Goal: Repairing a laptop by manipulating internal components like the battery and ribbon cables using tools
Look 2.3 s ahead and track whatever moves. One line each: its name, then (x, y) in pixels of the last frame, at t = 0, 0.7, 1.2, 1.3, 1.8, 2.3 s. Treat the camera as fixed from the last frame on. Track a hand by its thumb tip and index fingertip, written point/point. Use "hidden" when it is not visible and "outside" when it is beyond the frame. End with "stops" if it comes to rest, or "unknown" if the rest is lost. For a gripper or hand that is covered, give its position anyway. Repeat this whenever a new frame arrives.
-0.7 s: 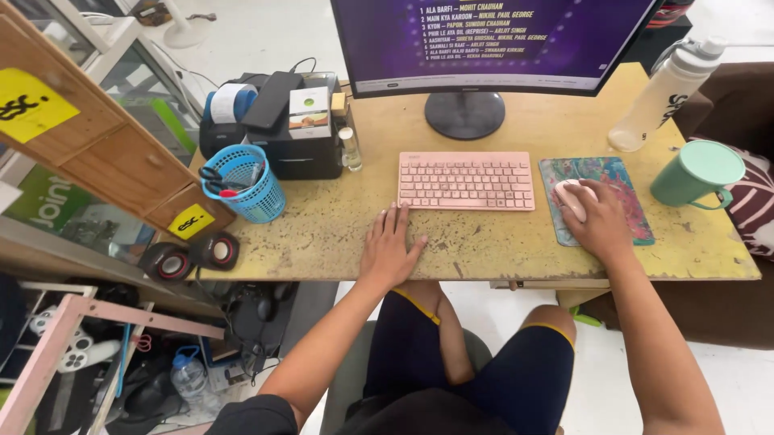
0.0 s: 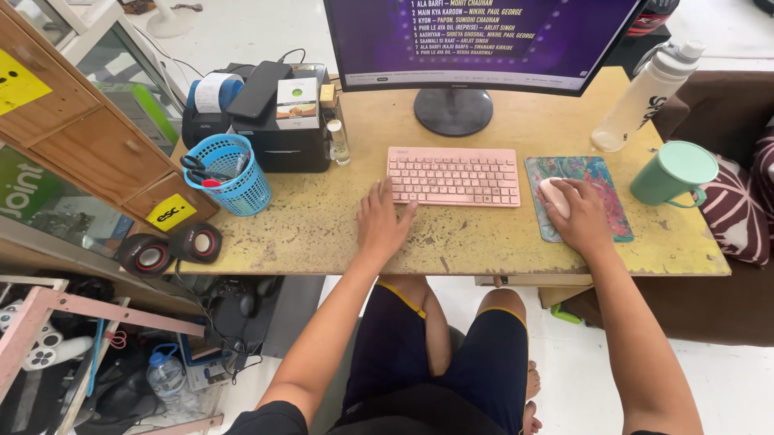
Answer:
left hand: (417, 203)/(390, 178) (435, 201)/(414, 175) (442, 207)/(425, 179) stops

